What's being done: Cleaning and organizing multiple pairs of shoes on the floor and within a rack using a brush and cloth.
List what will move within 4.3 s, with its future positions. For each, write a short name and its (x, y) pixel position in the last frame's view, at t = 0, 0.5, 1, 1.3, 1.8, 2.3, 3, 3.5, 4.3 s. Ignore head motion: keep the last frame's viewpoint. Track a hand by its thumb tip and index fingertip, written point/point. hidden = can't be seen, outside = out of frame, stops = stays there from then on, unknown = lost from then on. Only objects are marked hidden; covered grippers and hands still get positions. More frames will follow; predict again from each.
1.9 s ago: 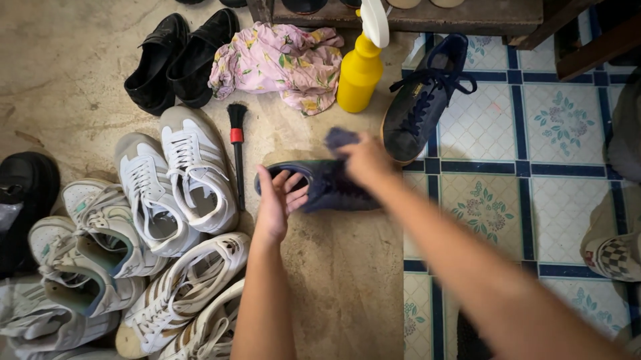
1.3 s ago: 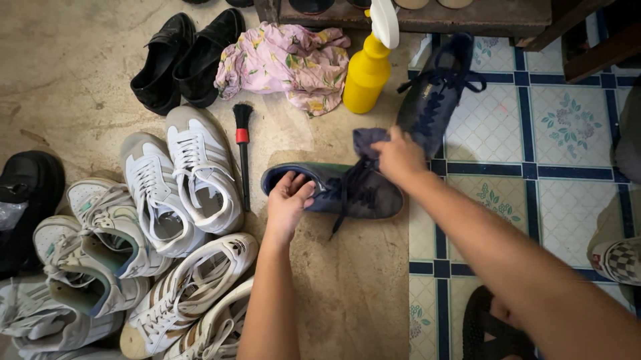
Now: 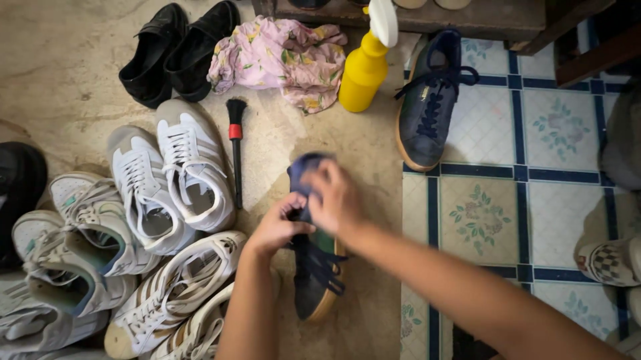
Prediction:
navy sneaker with gum sole: (316, 243) (319, 244) (330, 238) (306, 129) (310, 149) (300, 152) (263, 166) (255, 164) (279, 141)
blue cloth: (306, 172) (282, 181) (287, 174) (320, 137) (354, 146) (323, 193) (313, 247) (303, 181) (313, 135)
left hand: (313, 232)/(308, 212) (306, 231)/(315, 207) (326, 215)/(321, 202) (272, 161)/(279, 159) (277, 178)/(305, 176) (269, 178)/(298, 169) (244, 187)/(258, 180) (273, 169)/(295, 165) (268, 138)/(288, 122)
right hand: (315, 195)/(306, 177) (288, 177)/(281, 167) (295, 180)/(291, 165) (334, 130)/(334, 121) (358, 133)/(362, 124) (325, 204)/(332, 182) (321, 260)/(310, 242) (303, 215)/(299, 190) (326, 166)/(329, 137)

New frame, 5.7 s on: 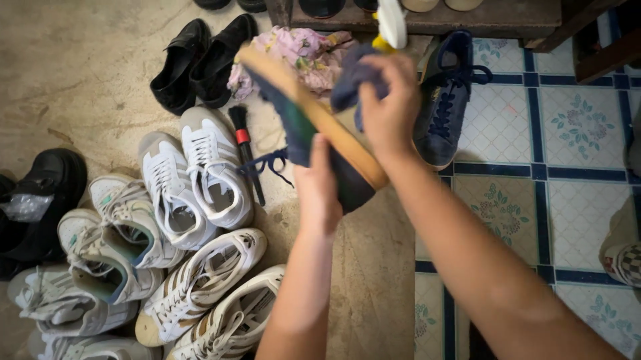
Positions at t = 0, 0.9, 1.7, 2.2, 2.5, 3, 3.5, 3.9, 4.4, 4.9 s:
navy sneaker with gum sole: (309, 130) (339, 165) (322, 188) (316, 196) (329, 196) (341, 158) (342, 159) (273, 118) (292, 180) (262, 221)
navy sneaker with gum sole: (444, 100) (444, 100) (444, 100) (444, 100) (444, 100) (444, 100) (435, 138) (390, 116) (369, 199) (400, 165)
blue cloth: (356, 80) hidden (338, 154) (329, 173) (337, 116) (299, 80) stops
left hand: (323, 133)/(309, 116) (306, 148)/(328, 141) (288, 177)/(282, 172) (299, 214)/(285, 197) (326, 208)/(298, 192) (343, 176)/(331, 165) (344, 184)/(325, 190) (294, 169)/(279, 155) (267, 185)/(262, 174) (257, 247)/(255, 221)
right hand: (363, 90)/(360, 71) (385, 130)/(388, 122) (340, 180)/(338, 155) (353, 185)/(344, 158) (343, 110)/(356, 89) (433, 122)/(448, 70) (431, 145)/(458, 134) (411, 118)/(411, 139) (375, 147)/(354, 154) (379, 147)/(370, 153)

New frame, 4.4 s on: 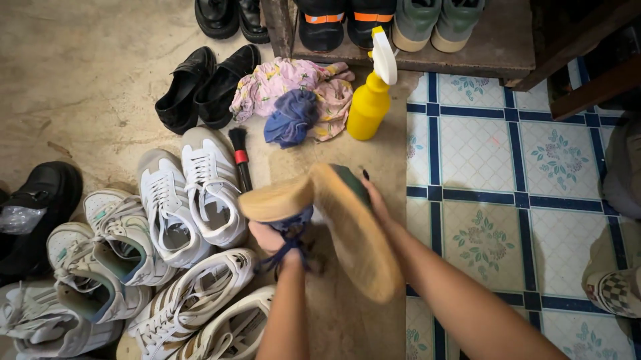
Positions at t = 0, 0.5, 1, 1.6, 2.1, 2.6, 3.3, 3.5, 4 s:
navy sneaker with gum sole: (280, 208) (250, 251) (273, 153) (263, 194) stops
navy sneaker with gum sole: (357, 230) (386, 196) (347, 150) (330, 147) (331, 149) (331, 149) (316, 197) stops
black brush with red band: (244, 172) (244, 172) (244, 172) (244, 172) (233, 166) (332, 136) (319, 202) (339, 180) (358, 165)
left hand: (255, 213)/(250, 202) (244, 278)/(242, 251) (256, 183)/(274, 180) (269, 198)/(264, 196) (265, 192)/(260, 190) (370, 169)/(361, 161) (302, 193)/(298, 210) (298, 197)/(290, 208) (312, 207)/(294, 207)
right hand: (362, 176)/(342, 182) (366, 176)/(357, 181) (371, 181)/(363, 185) (376, 153)/(354, 156) (346, 167)/(357, 160) (348, 167)/(334, 154) (328, 221)/(328, 213) (360, 169)/(354, 180) (347, 156)/(347, 159)

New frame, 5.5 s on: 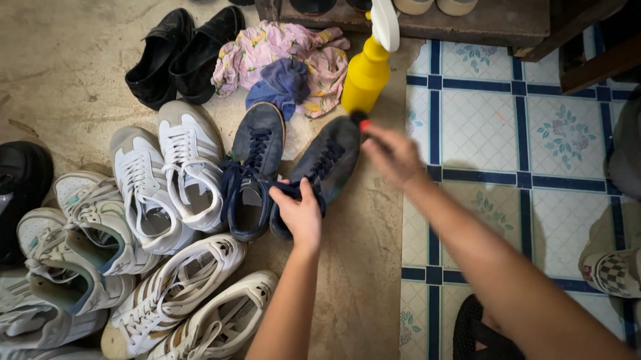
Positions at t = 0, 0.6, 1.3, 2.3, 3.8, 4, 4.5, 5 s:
navy sneaker with gum sole: (320, 172) (323, 171) (324, 175) (325, 222) (336, 169) (309, 193) (304, 204) (348, 181)
black brush with red band: (379, 140) (360, 181) (402, 149) (413, 126) (421, 115) (377, 172) (358, 163) (372, 135)
left hand: (303, 179)/(288, 182) (302, 178)/(289, 184) (297, 180)/(288, 185) (366, 214)/(367, 208) (332, 168)/(322, 144) (281, 148)/(295, 136) (249, 158)/(286, 142) (277, 174)/(313, 175)
right hand: (368, 145)/(367, 130) (348, 172)/(344, 184) (388, 140)/(382, 145) (389, 124)/(384, 128) (402, 99)/(391, 104) (349, 162)/(348, 167) (337, 161)/(345, 174) (380, 114)/(353, 124)

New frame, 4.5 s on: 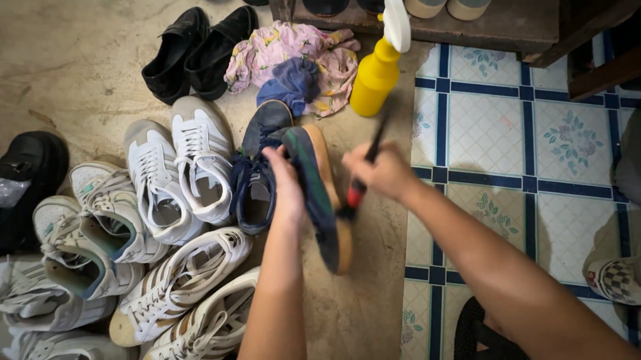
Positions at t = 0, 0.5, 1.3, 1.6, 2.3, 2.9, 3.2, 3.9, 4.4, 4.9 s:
navy sneaker with gum sole: (260, 165) (260, 165) (276, 154) (290, 165) (299, 164) (297, 164) (294, 164) (294, 169) (279, 183) (345, 231)
navy sneaker with gum sole: (319, 195) (361, 177) (383, 206) stops
black brush with red band: (369, 160) (383, 133) (371, 145) (319, 152) (347, 140) (360, 152) (363, 137) (372, 132) (399, 114) (380, 123)
left hand: (262, 152)/(297, 138) (288, 169)/(322, 173) (254, 169)/(266, 168) (292, 182)/(298, 182) (317, 190)/(308, 184) (299, 182)/(283, 167) (303, 174)/(283, 163) (294, 163)/(287, 163) (305, 164)/(293, 175) (370, 208)/(354, 209)
right hand: (348, 158)/(355, 171) (392, 114)/(364, 123) (361, 137)/(356, 137) (311, 144)/(304, 150) (332, 132)/(327, 123) (351, 150)/(342, 152) (356, 131)/(347, 133) (364, 129)/(355, 130) (386, 111)/(380, 106) (372, 132)/(370, 136)

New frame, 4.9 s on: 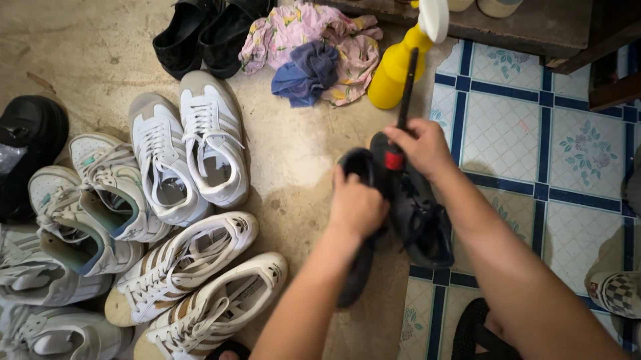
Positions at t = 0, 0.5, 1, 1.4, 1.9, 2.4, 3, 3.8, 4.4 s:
navy sneaker with gum sole: (357, 228) (345, 214) (351, 214) (351, 222) (318, 208) (319, 207) (323, 205) (320, 161) (285, 162)
navy sneaker with gum sole: (413, 203) (413, 203) (413, 203) (413, 203) (413, 203) (413, 203) (413, 203) (413, 203) (339, 180)
black brush with red band: (403, 118) (404, 128) (382, 124) (382, 108) (389, 136) (387, 124) (365, 125) (437, 153) (347, 128)
left hand: (385, 206)/(368, 206) (381, 210)/(368, 202) (382, 211)/(373, 205) (387, 212)/(372, 211) (316, 191)/(307, 195) (317, 194)/(308, 196) (326, 177)/(318, 187) (302, 167)/(317, 160) (289, 183)/(277, 181)
right hand: (394, 127)/(390, 130) (392, 126)/(390, 129) (365, 134)/(365, 137) (368, 114)/(371, 127) (371, 136)/(362, 139) (371, 144)/(370, 154) (354, 118)/(349, 107) (428, 163)/(422, 148) (339, 133)/(338, 114)

